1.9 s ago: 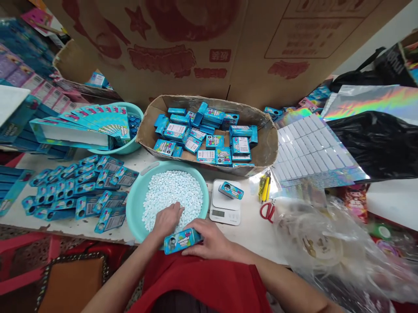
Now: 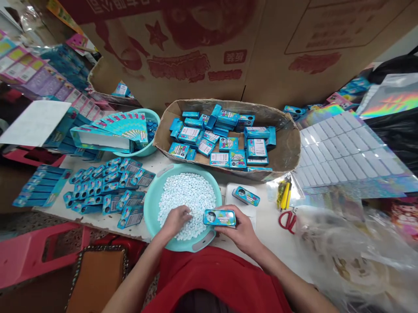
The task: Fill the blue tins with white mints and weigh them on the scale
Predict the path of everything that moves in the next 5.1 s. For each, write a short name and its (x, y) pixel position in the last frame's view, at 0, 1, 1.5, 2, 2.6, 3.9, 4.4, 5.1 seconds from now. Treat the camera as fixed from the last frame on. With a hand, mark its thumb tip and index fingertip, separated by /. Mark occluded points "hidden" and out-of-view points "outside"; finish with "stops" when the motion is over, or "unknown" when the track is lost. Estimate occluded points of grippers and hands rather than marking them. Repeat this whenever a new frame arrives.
blue mint tin: (246, 197) (246, 197) (162, 177) (154, 168) stops
blue mint tin: (219, 218) (280, 224) (248, 201) (245, 199) (244, 200) (202, 204) (119, 199) (133, 187)
left hand: (191, 216)/(189, 215) (239, 192)/(238, 191) (161, 183)/(162, 185) (154, 171)/(151, 171) (188, 202)/(189, 205) (193, 193)/(202, 190) (129, 202)/(121, 195) (147, 195)/(144, 190)
right hand: (217, 228)/(220, 213) (275, 227)/(283, 221) (242, 203)/(250, 197) (274, 219)/(272, 214) (253, 210)/(258, 200) (206, 208)/(208, 198) (227, 163)/(231, 154) (228, 160)/(237, 153)

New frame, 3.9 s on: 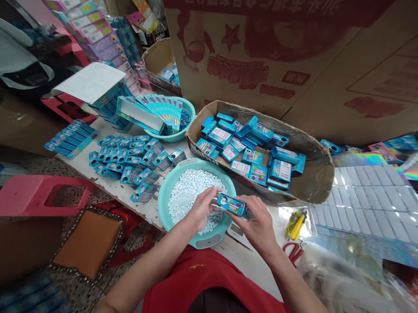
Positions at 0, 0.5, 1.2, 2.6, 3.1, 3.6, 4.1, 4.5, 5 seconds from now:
blue mint tin: (229, 204) (153, 173) (160, 166) (158, 172) stops
blue mint tin: (259, 174) (259, 174) (258, 175) (204, 205) (211, 203) (210, 205) (209, 206) (210, 201) (207, 202)
left hand: (220, 191)/(225, 191) (158, 179)/(151, 169) (167, 177)/(164, 172) unknown
right hand: (230, 210)/(233, 201) (261, 174)/(265, 167) (250, 171)/(262, 167) (193, 224)/(205, 195) (206, 208)/(211, 200) stops

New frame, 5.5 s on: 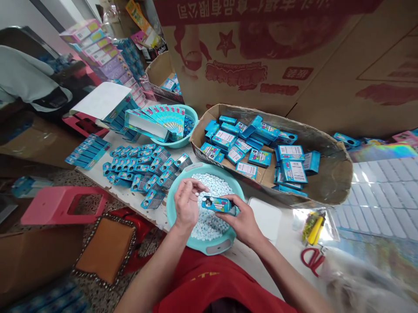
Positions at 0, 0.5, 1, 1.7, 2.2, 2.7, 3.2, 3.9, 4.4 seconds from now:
blue mint tin: (216, 204) (224, 200) (223, 203) (218, 206) (218, 205) (218, 206) (219, 207) (255, 218) (266, 217)
left hand: (193, 181)/(199, 184) (229, 225)/(227, 211) (200, 191)/(202, 194) (198, 181)/(197, 185) (199, 177)/(200, 184) (200, 177)/(203, 188) (201, 177)/(202, 190) (202, 194)/(198, 187) (229, 195)/(225, 190)
right hand: (218, 211)/(220, 201) (226, 207)/(229, 197) (222, 208)/(225, 200) (216, 214)/(218, 206) (216, 211)/(220, 202) (216, 211)/(220, 202) (216, 212)/(219, 202) (254, 223)/(259, 213) (294, 184)/(308, 176)

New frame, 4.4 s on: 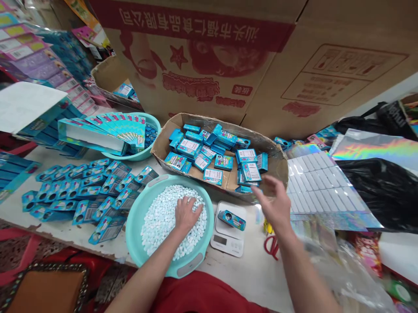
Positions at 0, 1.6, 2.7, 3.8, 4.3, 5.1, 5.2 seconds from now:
blue mint tin: (251, 172) (179, 233) (194, 221) (180, 228) (181, 223) (191, 213) (192, 212)
left hand: (199, 205)/(195, 201) (173, 214)/(174, 215) (167, 213)/(166, 219) (168, 203)/(165, 203) (168, 202)/(166, 198) (182, 221)/(177, 220) (183, 221)/(180, 220)
right hand: (250, 187)/(259, 178) (174, 262)/(184, 212) (193, 228)/(194, 213) (179, 234)/(181, 221) (179, 232)/(181, 219) (190, 217)/(194, 207) (189, 217)/(193, 207)

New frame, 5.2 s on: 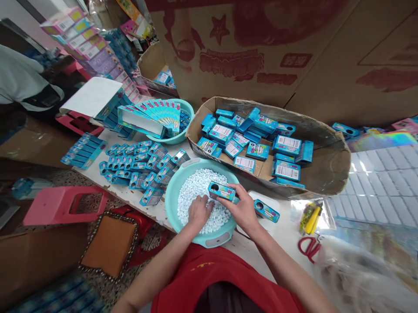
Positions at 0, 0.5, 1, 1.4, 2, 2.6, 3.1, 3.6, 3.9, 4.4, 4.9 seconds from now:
blue mint tin: (223, 192) (214, 205) (214, 204) (216, 202) (216, 205) (283, 224) (310, 235) (306, 231) (306, 231) (311, 232) (309, 242)
left hand: (210, 201)/(207, 200) (198, 181)/(197, 186) (198, 176)/(198, 186) (200, 172)/(198, 182) (195, 170)/(193, 182) (232, 201)/(228, 204) (254, 202)/(261, 200) (260, 203)/(262, 202) (266, 201)/(263, 199) (217, 194)/(218, 191) (219, 203)/(218, 199)
right hand: (219, 197)/(223, 188) (212, 209)/(213, 199) (209, 211)/(213, 198) (211, 207)/(214, 196) (213, 211)/(216, 199) (281, 230)/(288, 219) (310, 238)/(318, 230) (306, 232)/(314, 226) (306, 232)/(314, 225) (310, 235)/(318, 228) (308, 246)/(316, 237)

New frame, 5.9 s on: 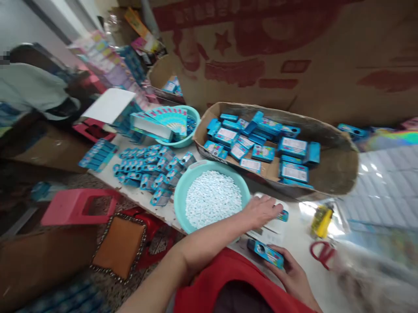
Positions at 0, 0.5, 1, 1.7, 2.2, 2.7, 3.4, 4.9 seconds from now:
blue mint tin: (277, 212) (118, 197) (145, 195) stops
blue mint tin: (266, 253) (275, 215) (273, 211) (273, 211) (230, 207) (224, 205) (246, 207) (271, 208)
blue mint tin: (295, 173) (295, 173) (295, 173) (295, 173) (295, 173) (295, 173) (295, 173) (298, 163)
left hand: (273, 213)/(279, 210) (125, 192)/(104, 194) (145, 190)/(137, 192) (214, 192)/(213, 198) (208, 178)/(209, 189) (211, 178)/(211, 190) (205, 176)/(204, 188) (200, 186)/(203, 187)
right hand: (265, 260)/(266, 249) (275, 220)/(282, 213) (303, 225)/(305, 218) (285, 219)/(291, 211) (228, 210)/(231, 202) (221, 209)/(224, 200) (243, 213)/(247, 204) (304, 170)/(317, 149)

